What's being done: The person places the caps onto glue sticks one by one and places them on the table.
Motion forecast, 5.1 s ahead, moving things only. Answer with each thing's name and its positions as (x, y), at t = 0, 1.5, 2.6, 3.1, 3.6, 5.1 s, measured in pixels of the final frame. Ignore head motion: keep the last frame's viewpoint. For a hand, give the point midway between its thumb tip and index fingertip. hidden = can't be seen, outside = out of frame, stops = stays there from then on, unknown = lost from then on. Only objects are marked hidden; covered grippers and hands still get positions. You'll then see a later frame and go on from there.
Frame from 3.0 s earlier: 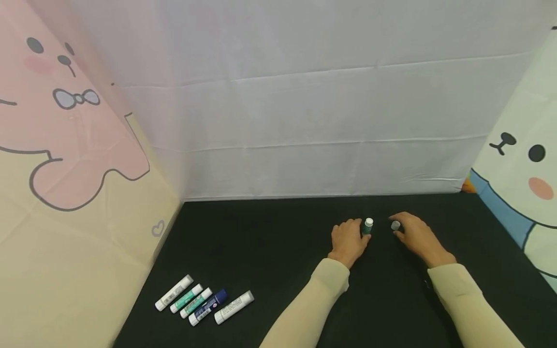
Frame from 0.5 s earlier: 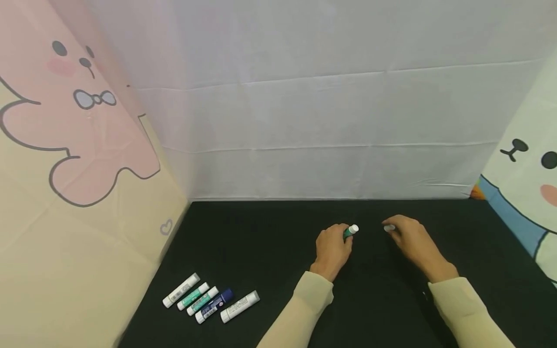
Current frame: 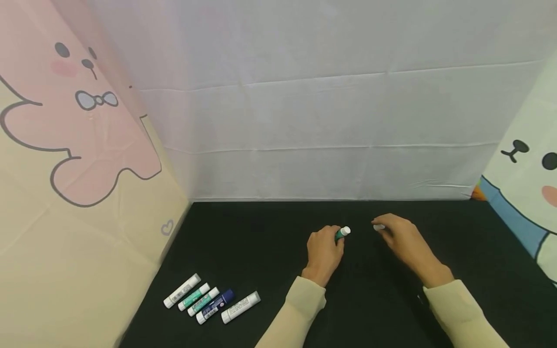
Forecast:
green glue stick: (340, 234) (320, 247) (311, 259) (309, 262) (308, 264) (313, 276)
white glue stick cap: (379, 227) (353, 236) (334, 253) (326, 260) (321, 264) (322, 275)
left hand: (341, 236) (320, 246) (312, 257) (309, 261) (308, 263) (315, 277)
right hand: (375, 227) (349, 237) (331, 254) (324, 262) (320, 266) (319, 275)

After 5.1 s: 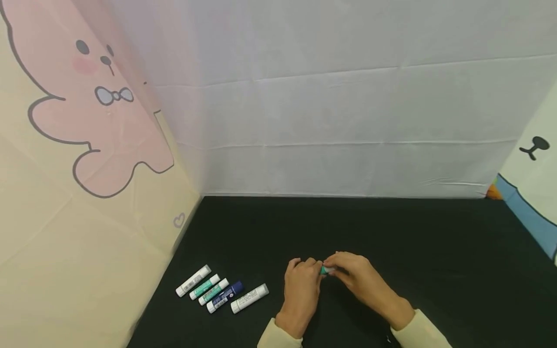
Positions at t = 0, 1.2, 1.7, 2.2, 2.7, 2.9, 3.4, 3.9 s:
green glue stick: (321, 271) (325, 270) (321, 273) (309, 278) (296, 283) (294, 288) (288, 293) (285, 294)
white glue stick cap: (330, 270) (333, 269) (330, 269) (317, 273) (304, 279) (301, 282) (295, 288) (291, 289)
left hand: (322, 272) (324, 270) (322, 273) (308, 278) (295, 285) (293, 289) (286, 297) (282, 300)
right hand: (327, 270) (325, 269) (323, 270) (326, 268) (337, 265) (341, 264) (353, 264) (359, 262)

